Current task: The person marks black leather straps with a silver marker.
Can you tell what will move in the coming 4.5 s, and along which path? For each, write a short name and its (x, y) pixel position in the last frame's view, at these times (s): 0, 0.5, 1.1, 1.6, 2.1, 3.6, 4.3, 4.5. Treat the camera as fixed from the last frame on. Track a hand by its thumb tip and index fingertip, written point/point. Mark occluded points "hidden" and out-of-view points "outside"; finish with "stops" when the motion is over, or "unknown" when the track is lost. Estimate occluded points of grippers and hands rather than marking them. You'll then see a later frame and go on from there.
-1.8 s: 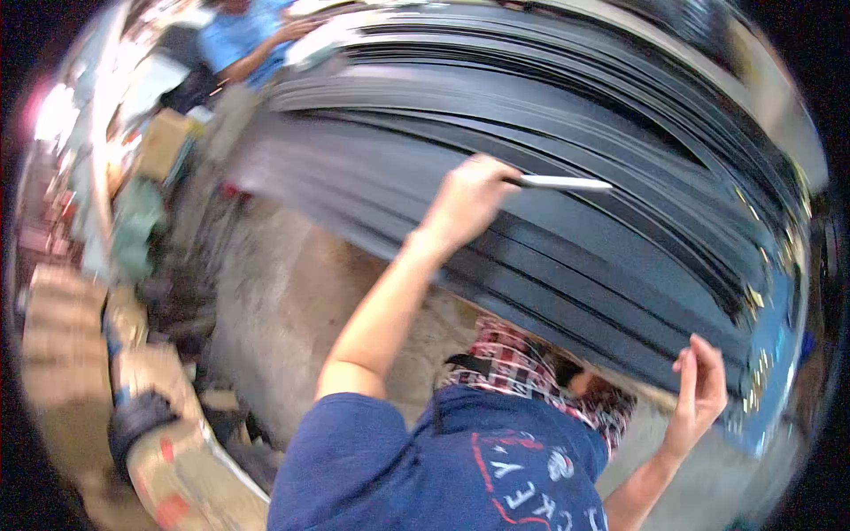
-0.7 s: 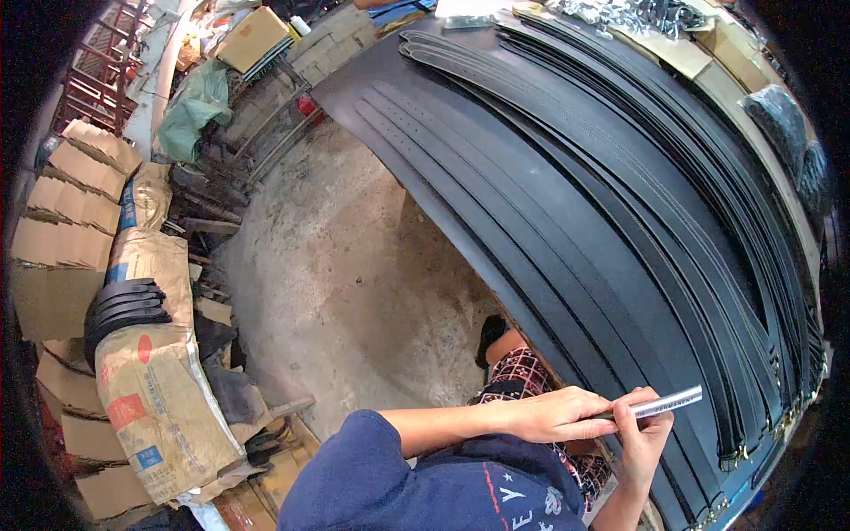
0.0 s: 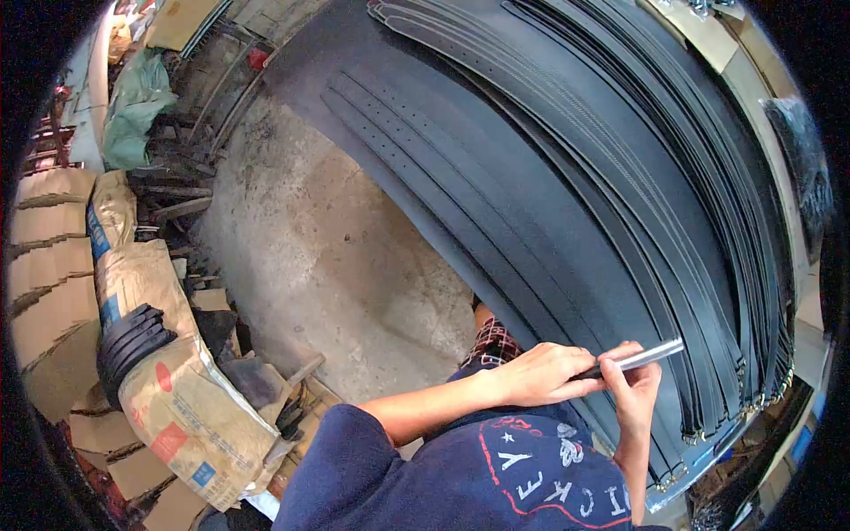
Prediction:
silver marker: (645, 356) (645, 359) (611, 301) (451, 215) (510, 360) (423, 275) (378, 219) (368, 216)
black marker cap: (588, 373) (576, 368) (536, 301) (387, 212) (486, 311) (400, 226) (337, 195) (332, 193)
left hand: (595, 390)/(588, 374) (581, 396)/(561, 375) (551, 321)/(513, 305) (375, 216)/(365, 214) (367, 121)/(390, 86) (378, 131)/(408, 97) (325, 203)/(325, 194) (319, 196)/(319, 195)
right hand: (603, 361)/(604, 362) (593, 354)/(597, 359) (558, 288)/(559, 293) (413, 189)/(413, 199) (528, 338)/(512, 330) (402, 242)/(414, 240) (351, 195)/(353, 197) (341, 192)/(345, 189)

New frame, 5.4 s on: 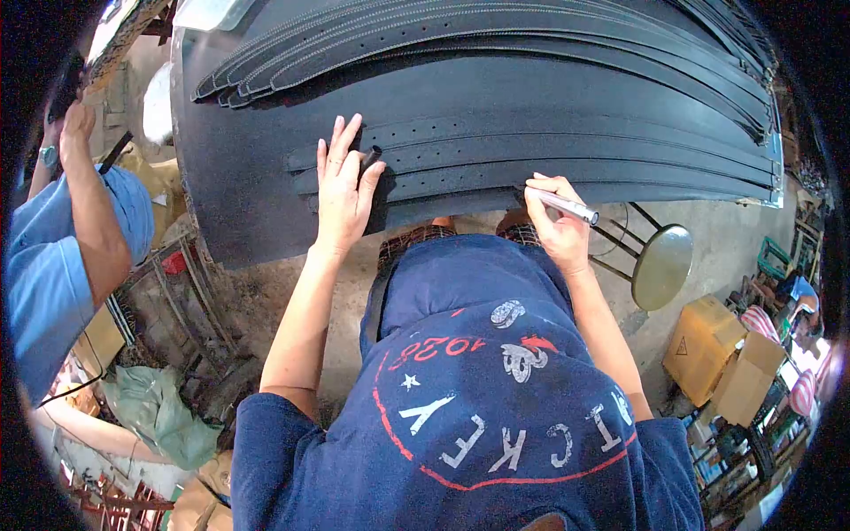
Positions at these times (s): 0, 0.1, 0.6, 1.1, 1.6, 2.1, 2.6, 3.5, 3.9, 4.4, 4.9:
silver marker: (562, 204) (563, 204) (555, 207) (568, 199) (553, 201) (544, 207) (528, 204) (534, 178) (530, 173) (560, 182) (676, 187)
right hand: (526, 194)/(529, 187) (527, 192)/(530, 184) (522, 196)/(527, 185) (530, 189)/(531, 182) (518, 194)/(521, 186) (506, 201)/(509, 187) (494, 199)/(495, 188) (495, 170)/(499, 158) (489, 168)/(499, 158) (520, 167)/(526, 156) (655, 158)/(656, 157)

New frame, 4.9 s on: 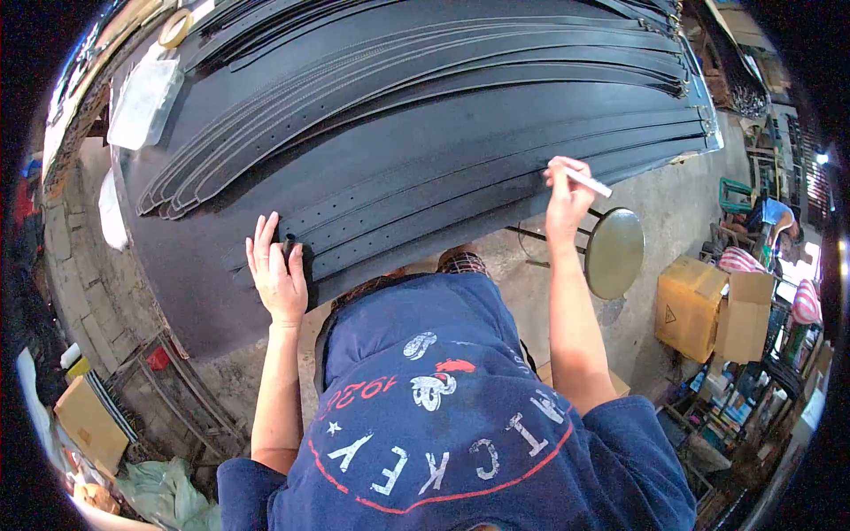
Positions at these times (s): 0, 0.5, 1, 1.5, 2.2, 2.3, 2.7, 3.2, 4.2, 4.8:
silver marker: (584, 181) (584, 164) (581, 163) (581, 163) (580, 162) (580, 160) (555, 165) (552, 165) (587, 136) (581, 135)
black marker cap: (288, 246) (288, 246) (275, 247) (479, 144) (462, 141) stops
left hand: (295, 243)/(287, 253) (294, 243)/(288, 252) (286, 240)/(288, 242) (488, 153)/(473, 148) (469, 148)/(455, 137) (469, 148)/(457, 134) (468, 148)/(456, 133) (467, 149)/(457, 133) (468, 150)/(459, 134) (476, 150)/(466, 132)
right hand: (555, 160)/(556, 160) (554, 149)/(557, 152) (553, 149)/(556, 152) (551, 151)/(555, 152) (551, 151)/(555, 151) (552, 150)/(555, 151) (524, 158)/(527, 156) (520, 159)/(523, 159) (556, 125)/(558, 128) (553, 125)/(557, 128)

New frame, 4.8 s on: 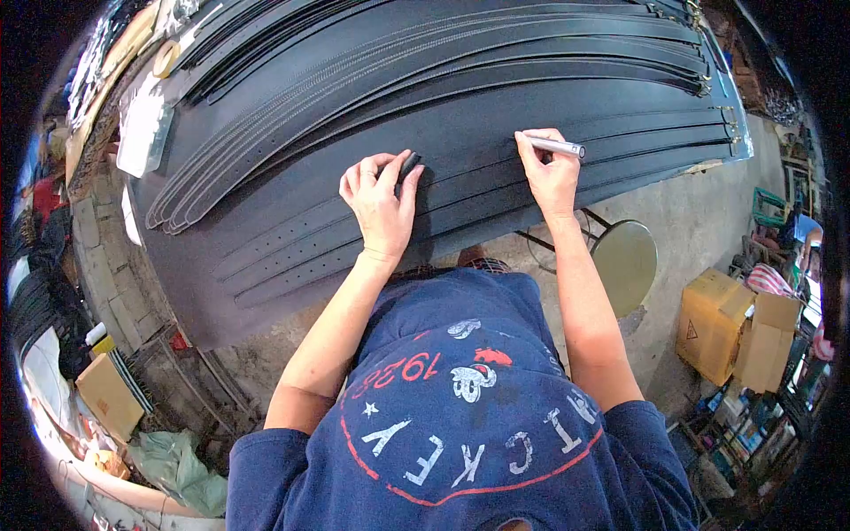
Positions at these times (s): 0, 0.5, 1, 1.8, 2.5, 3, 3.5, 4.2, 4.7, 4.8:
silver marker: (554, 145) (577, 135) (570, 138) (561, 139) (564, 163) (564, 161) (556, 162) (554, 171) stops
black marker cap: (410, 163) (470, 177) stops
left hand: (421, 171)/(410, 154) (470, 187)/(470, 159) unknown
right hand: (519, 135)/(525, 137) (542, 126)/(545, 131) (536, 127)/(541, 132) (528, 130)/(534, 133) (528, 155)/(532, 157) (527, 152)/(533, 159) (519, 158)/(526, 160) (517, 164)/(520, 161) stops

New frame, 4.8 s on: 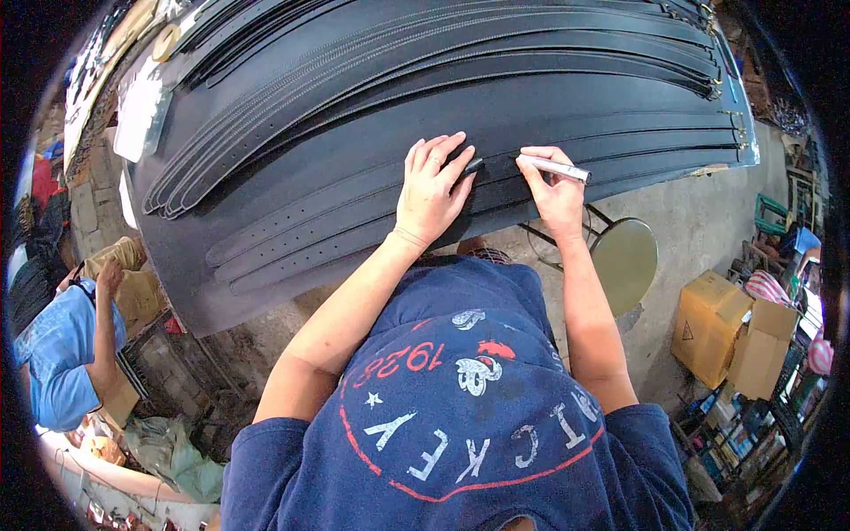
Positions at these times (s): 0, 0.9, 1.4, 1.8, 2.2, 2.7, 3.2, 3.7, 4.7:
silver marker: (555, 167) (562, 181) (567, 187) (548, 209) (504, 183) (491, 182) (590, 138) (579, 128) (587, 149)
black marker cap: (473, 166) (427, 148) (399, 143) (397, 143) (394, 143) (396, 143) (460, 149) (506, 156) (501, 150)
left hand: (468, 177)/(472, 150) (435, 154)/(437, 139) (408, 149)/(428, 140) (406, 148)/(428, 143) (401, 146)/(424, 143) (404, 148)/(426, 145) (465, 159)/(459, 140) (502, 169)/(506, 146) (503, 163)/(496, 145)
right hand: (519, 159)/(522, 154) (520, 173)/(523, 168) (526, 178)/(532, 173) (509, 200)/(516, 196) (472, 179)/(474, 174) (461, 177)/(462, 172) (557, 127)/(557, 128) (550, 122)/(551, 125) (558, 140)/(559, 144)

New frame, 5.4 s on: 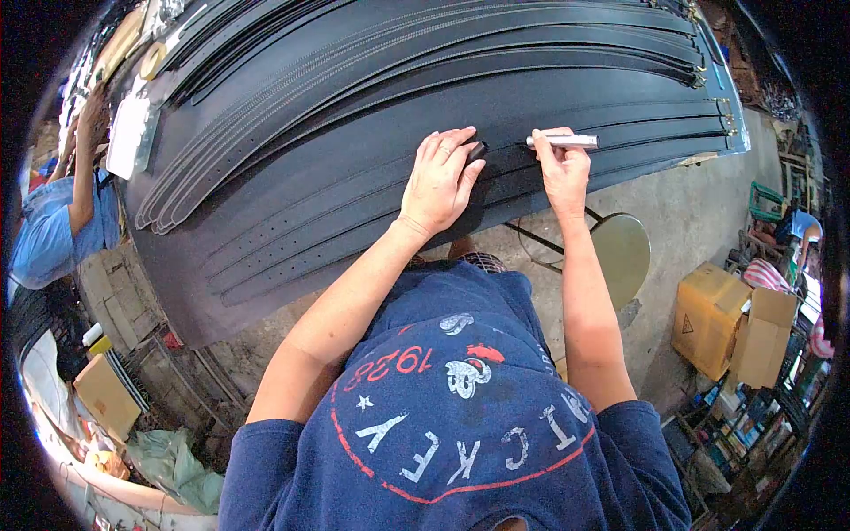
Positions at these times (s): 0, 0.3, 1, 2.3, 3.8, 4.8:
silver marker: (566, 139) (561, 141) (561, 138) (555, 153) (597, 186) (599, 189)
right hand: (531, 133)/(534, 139) (529, 135)/(532, 140) (530, 132)/(533, 140) (521, 144)/(525, 144) (568, 169)/(570, 171) (572, 176)/(573, 183)

